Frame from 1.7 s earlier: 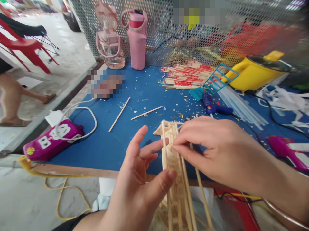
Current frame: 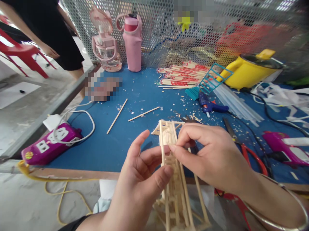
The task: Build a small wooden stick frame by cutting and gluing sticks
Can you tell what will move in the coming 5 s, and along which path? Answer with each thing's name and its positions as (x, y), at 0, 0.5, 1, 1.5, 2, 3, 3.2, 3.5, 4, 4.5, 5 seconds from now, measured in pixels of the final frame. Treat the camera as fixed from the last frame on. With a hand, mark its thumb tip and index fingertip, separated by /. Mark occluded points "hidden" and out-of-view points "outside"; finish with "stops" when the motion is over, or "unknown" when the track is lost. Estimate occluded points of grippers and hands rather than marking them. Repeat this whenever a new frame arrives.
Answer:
wooden stick frame: (177, 176) (176, 175) (177, 176) (177, 176) (177, 177) (180, 177) (180, 177) (178, 179) (179, 147) (158, 116) (156, 124)
left hand: (170, 162)/(150, 132) (168, 160)/(148, 131) (163, 154)/(148, 130) (159, 147)/(151, 131) (168, 135)/(155, 122) (171, 135)/(160, 122) (168, 138)/(158, 123) (190, 166)/(179, 147) (172, 153)/(178, 123) (155, 123)/(157, 108) (158, 121)/(154, 116)
right hand: (177, 143)/(185, 153) (187, 145)/(195, 153) (176, 142)/(172, 147) (175, 143)/(174, 147) (174, 142)/(172, 147) (176, 144)/(178, 151) (179, 143)/(179, 152) (180, 145)/(178, 150) (221, 128)/(218, 115) (215, 143)/(217, 151) (195, 158)/(189, 157)

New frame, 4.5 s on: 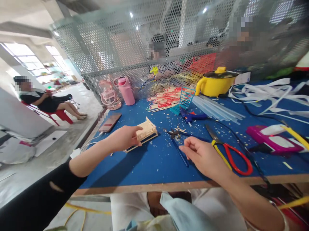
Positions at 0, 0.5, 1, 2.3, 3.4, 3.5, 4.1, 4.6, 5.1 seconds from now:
wooden stick frame: (143, 135) (141, 140) (127, 129) (143, 135) (143, 135) (143, 135) (140, 137) (145, 142) (150, 145)
thin wooden stick: hidden hidden hidden (179, 159) (163, 119) (164, 119) (170, 121) (175, 123) (175, 123)
left hand: (140, 140)/(143, 129) (139, 137)/(140, 135) (121, 127)/(119, 114) (139, 145)/(141, 131) (125, 143)/(125, 132) (127, 139)/(127, 130) (128, 146)/(126, 142) (120, 147)/(121, 142) (146, 140)/(151, 130)
right hand: (182, 145)/(188, 152) (169, 160)/(166, 160) (164, 167)/(165, 169) (177, 141)/(171, 145) (161, 128)/(159, 127) (161, 130)/(156, 128) (165, 124)/(166, 123) (165, 131)/(165, 129) (167, 141)/(170, 137)

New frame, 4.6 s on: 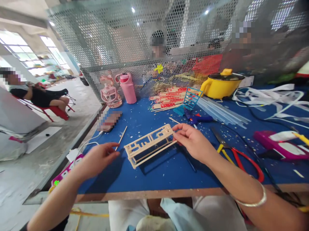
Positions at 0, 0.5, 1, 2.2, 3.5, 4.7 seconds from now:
wooden stick frame: (151, 145) (158, 149) (148, 160) (154, 151) (150, 154) (144, 150)
left hand: (123, 150)/(123, 144) (153, 143)/(158, 132) (149, 174)/(150, 177) (148, 144)/(149, 141) (146, 151)/(147, 148) (139, 143)/(139, 146)
right hand: (173, 134)/(172, 132) (176, 145)/(178, 141) (172, 173)/(179, 163) (164, 150)/(168, 139) (157, 156)/(166, 138) (200, 124)/(203, 127)

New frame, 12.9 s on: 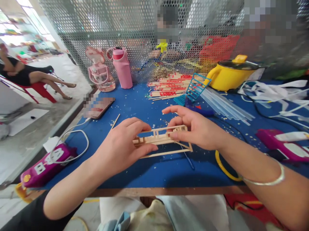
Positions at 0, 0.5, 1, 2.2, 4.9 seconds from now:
wooden stick frame: (160, 142) (160, 140) (154, 115) (147, 121) (148, 115)
thin wooden stick: (179, 112) (179, 112) (183, 117) (172, 148) (148, 150)
scissors with red and yellow handles: (229, 166) (229, 166) (229, 166) (229, 166) (236, 164)
left hand: (153, 145)/(150, 132) (155, 145)/(150, 130) (143, 121)/(141, 100) (152, 155)/(153, 144) (135, 126)/(132, 120)
right hand: (170, 136)/(162, 114) (174, 125)/(171, 105) (193, 124)/(194, 126) (190, 164)/(187, 173) (229, 160)/(224, 149)

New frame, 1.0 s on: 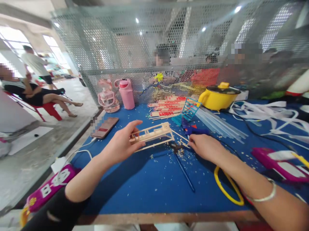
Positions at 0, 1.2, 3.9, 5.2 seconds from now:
wooden stick frame: (152, 136) (146, 142) (147, 135) (147, 130)
thin wooden stick: (180, 135) (170, 168) (148, 170) (150, 183)
scissors with red and yellow handles: (229, 180) (229, 180) (230, 183) (215, 180)
left hand: (143, 141)/(141, 123) (151, 175)/(152, 164) (136, 146)/(133, 139) (138, 139)/(135, 137)
right hand: (189, 142)/(190, 145) (186, 183)/(186, 194) (227, 179)/(221, 168) (160, 180)/(162, 185)

